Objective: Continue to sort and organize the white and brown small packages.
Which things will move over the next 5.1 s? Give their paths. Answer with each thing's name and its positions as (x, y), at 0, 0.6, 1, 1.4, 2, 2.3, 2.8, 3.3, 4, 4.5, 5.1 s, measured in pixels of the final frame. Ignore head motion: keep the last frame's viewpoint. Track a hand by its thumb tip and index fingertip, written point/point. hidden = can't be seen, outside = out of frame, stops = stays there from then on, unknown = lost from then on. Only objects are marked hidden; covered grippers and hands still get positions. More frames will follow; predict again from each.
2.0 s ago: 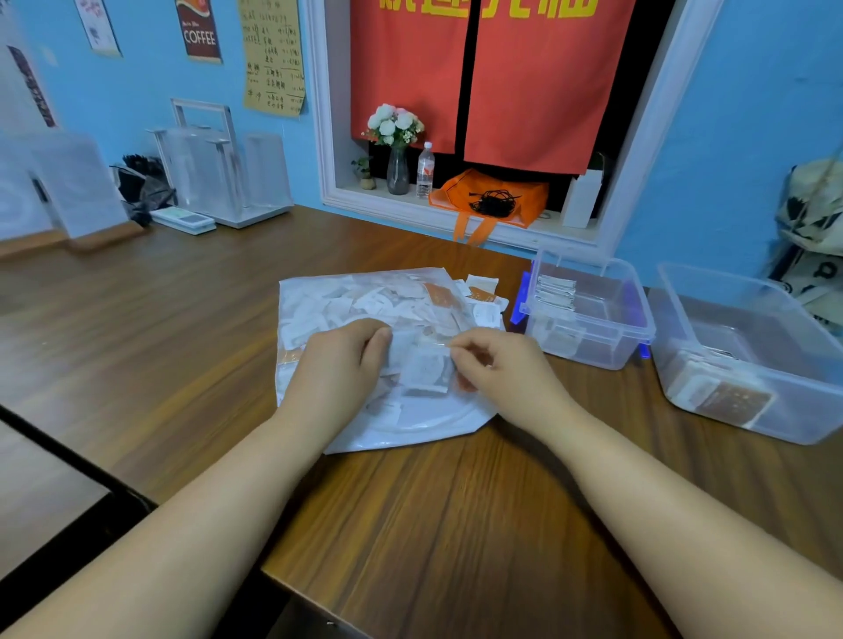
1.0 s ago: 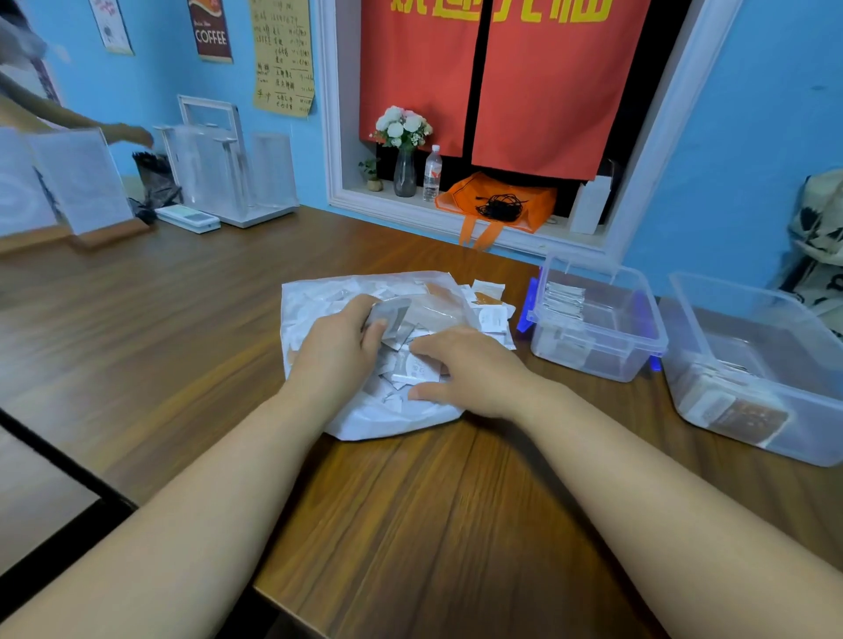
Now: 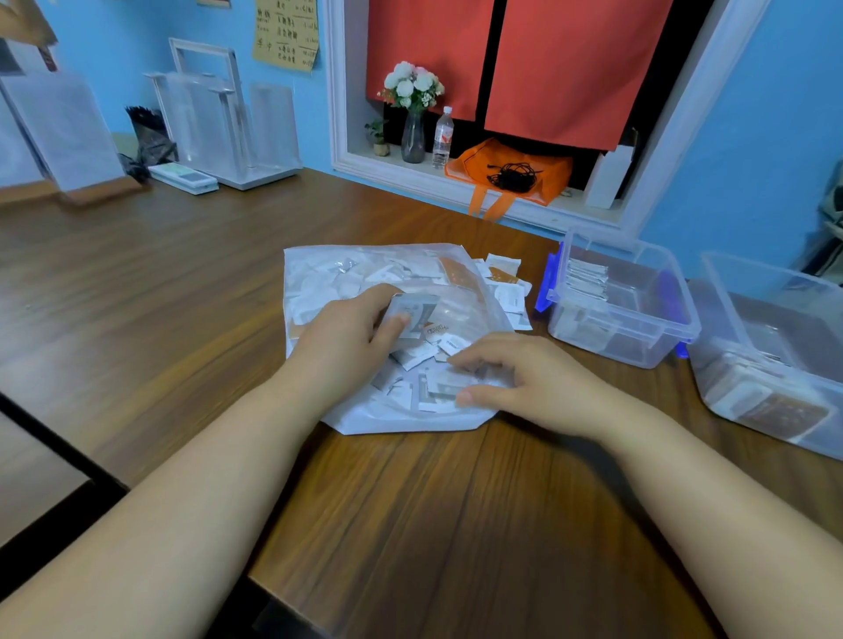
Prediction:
stack of white packets: (411, 315) (420, 321) (424, 328) (434, 328) (420, 304) (418, 307) (443, 288) (677, 386) (643, 416) (646, 420) (649, 241)
left hand: (405, 308)/(399, 319) (413, 315)/(410, 326) (418, 320)/(417, 337) (438, 332)/(429, 327) (413, 307)/(410, 286) (414, 308)/(410, 292) (443, 289)/(445, 278) (681, 376)/(687, 353) (632, 411)/(626, 365) (642, 413)/(629, 386) (633, 270)/(611, 231)
right hand: (450, 391)/(438, 358) (439, 391)/(432, 363) (449, 376)/(442, 363) (448, 334)/(461, 310) (487, 325)/(464, 320) (449, 352)/(462, 327) (508, 293)/(507, 300) (702, 382)/(712, 397) (648, 419)/(642, 358) (647, 418)/(627, 381) (644, 247)/(640, 228)

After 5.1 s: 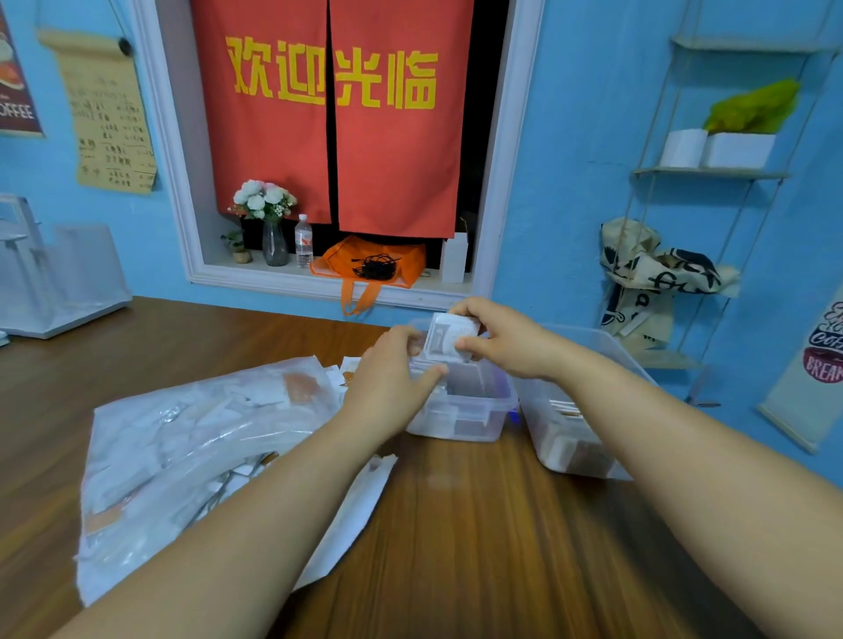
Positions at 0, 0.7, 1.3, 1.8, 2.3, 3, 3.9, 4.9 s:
stack of white packets: (450, 339) (430, 341) (425, 342) (424, 346) (420, 349) (414, 357) (414, 357) hidden
left hand: (447, 364)/(425, 332) (447, 408)/(411, 350) (446, 406)/(410, 350) (446, 405)/(412, 350) (354, 392)/(358, 387) (258, 555)/(270, 486) (223, 504)/(214, 521) (163, 470)/(142, 464)
right hand: (454, 341)/(446, 325) (442, 350)/(431, 339) (435, 340)/(431, 344) (430, 341)/(425, 344) (374, 340)/(365, 346) (296, 518)/(281, 471) (304, 497)/(286, 475) (256, 543)/(244, 507)

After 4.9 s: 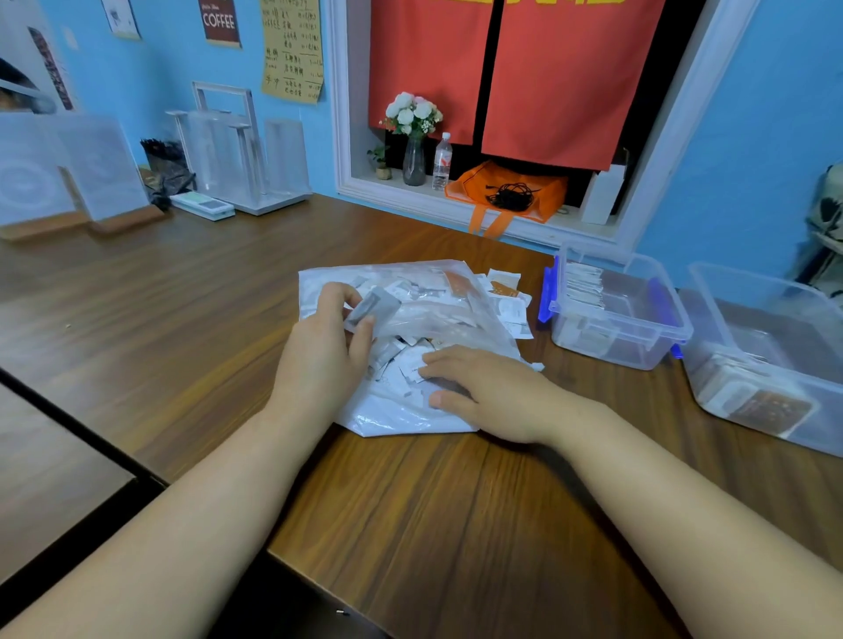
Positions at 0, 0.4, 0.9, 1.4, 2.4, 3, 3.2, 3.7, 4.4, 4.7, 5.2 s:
stack of white packets: (373, 310) (371, 323) (387, 339) (409, 345) (367, 314) (625, 375) (676, 413) (647, 426) (651, 415) (662, 328) (640, 296)
left hand: (372, 314)/(361, 304) (370, 322)/(366, 302) (381, 335)/(381, 315) (405, 331)/(423, 318) (364, 320)/(352, 295) (612, 361)/(642, 339) (696, 410)/(701, 376) (657, 423)/(652, 379) (663, 414)/(662, 379) (667, 324)/(667, 283) (607, 321)/(587, 275)
right hand: (427, 391)/(414, 365) (412, 397)/(401, 354) (434, 404)/(415, 349) (423, 345)/(432, 317) (418, 354)/(424, 366) (654, 366)/(661, 376) (706, 402)/(717, 408) (662, 420)/(651, 367) (659, 418)/(654, 396) (670, 332)/(662, 302) (656, 292)/(634, 266)

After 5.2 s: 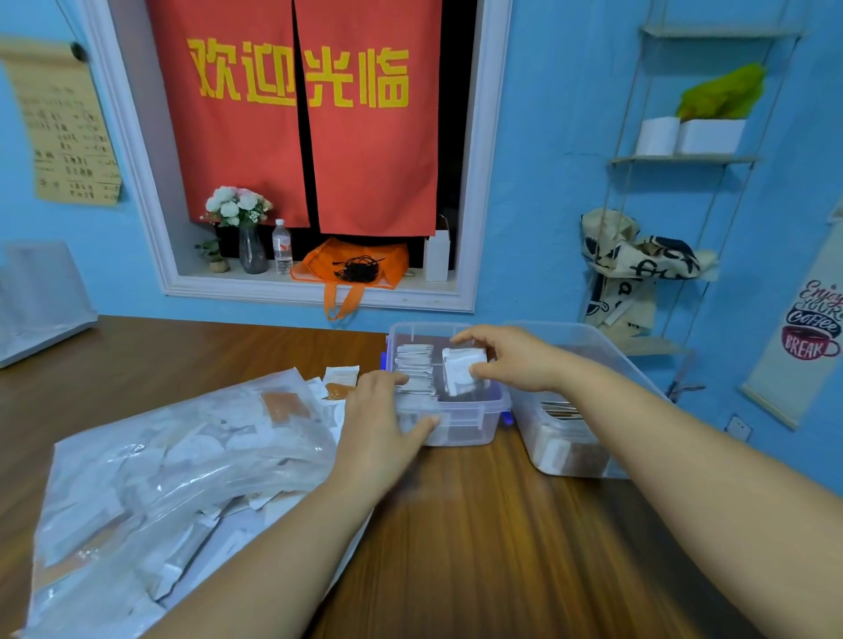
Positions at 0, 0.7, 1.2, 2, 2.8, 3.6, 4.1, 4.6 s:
stack of white packets: (464, 370) (452, 398) (458, 416) (455, 424) stops
stack of brown and white packets: hidden hidden hidden hidden hidden (176, 493) (253, 513) (171, 488)
left hand: (435, 411)/(407, 367) (435, 407)/(404, 364) (435, 409)/(400, 362) (433, 409)/(398, 358) (247, 579)/(245, 528) (171, 497)/(183, 497) (201, 500)/(227, 491) (154, 486)/(153, 457)
right hand: (472, 368)/(448, 346) (457, 401)/(441, 391) (461, 404)/(447, 399) (441, 402)/(433, 397) (277, 572)/(288, 511) (283, 538)/(299, 534) (278, 482)/(267, 497) (289, 484)/(264, 454)

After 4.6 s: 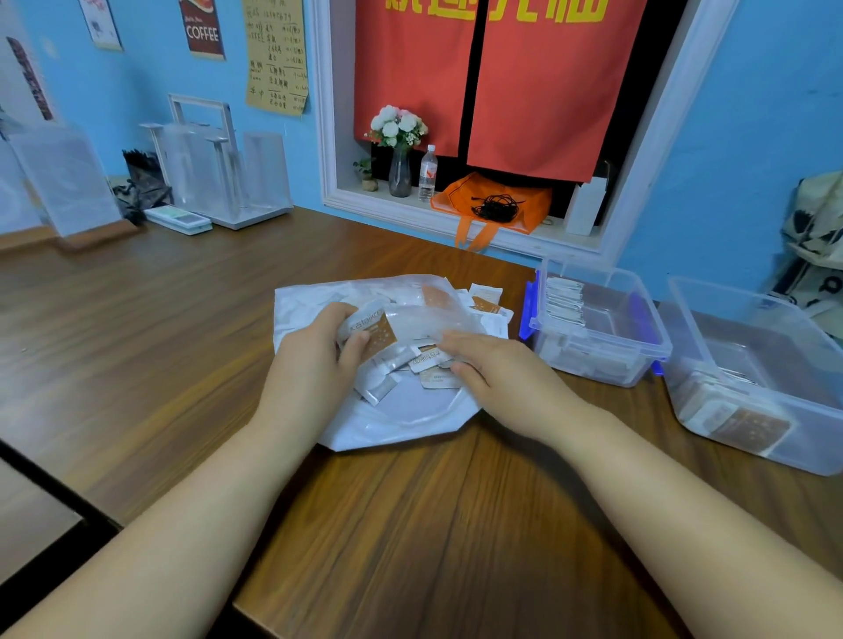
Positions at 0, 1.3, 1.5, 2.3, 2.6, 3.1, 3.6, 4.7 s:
stack of brown and white packets: (369, 331) (375, 334) (378, 334) (382, 340) (374, 333) (376, 336) (416, 355) (379, 309)
left hand: (360, 324)/(359, 304) (367, 319)/(369, 318) (372, 317)/(371, 310) (377, 325)/(371, 298) (367, 320)/(360, 285) (371, 322)/(366, 290) (403, 336)/(411, 305) (377, 307)/(372, 273)
right hand: (451, 357)/(431, 330) (442, 349)/(438, 354) (450, 343)/(445, 347) (429, 369)/(446, 359) (409, 396)/(437, 362) (420, 401)/(401, 371) (429, 337)/(438, 344) (425, 355)/(433, 292)

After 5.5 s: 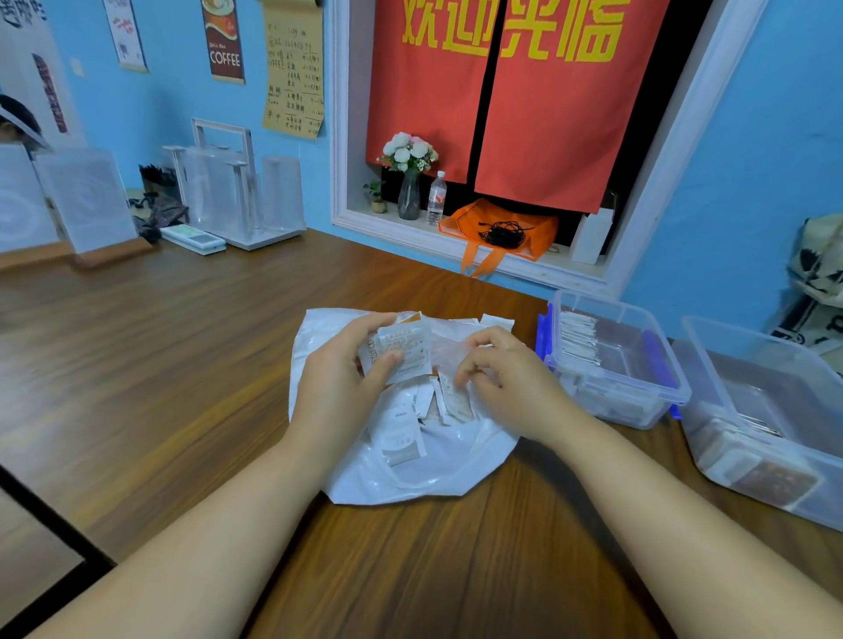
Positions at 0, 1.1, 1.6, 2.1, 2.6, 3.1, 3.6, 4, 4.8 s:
stack of brown and white packets: (398, 350) (479, 331) (699, 453) (704, 503) (693, 505) (698, 523) (701, 522) (686, 510) (677, 509)
large plastic bag of packets: (398, 401) (409, 416) stops
left hand: (397, 347)/(397, 312) (475, 322)/(481, 288) (671, 426)/(681, 411) (738, 519)/(712, 458) (712, 526)/(708, 471) (721, 533)/(719, 478) (718, 534)/(709, 477) (664, 513)/(682, 450) (683, 514)/(672, 469)
right hand: (469, 369)/(453, 384) (557, 362)/(556, 375) (784, 447)/(771, 456) (747, 476)/(745, 487) (715, 476)/(703, 480) (709, 468)/(700, 478) (738, 480)/(716, 466) (689, 545)/(682, 467) (681, 515)/(657, 470)

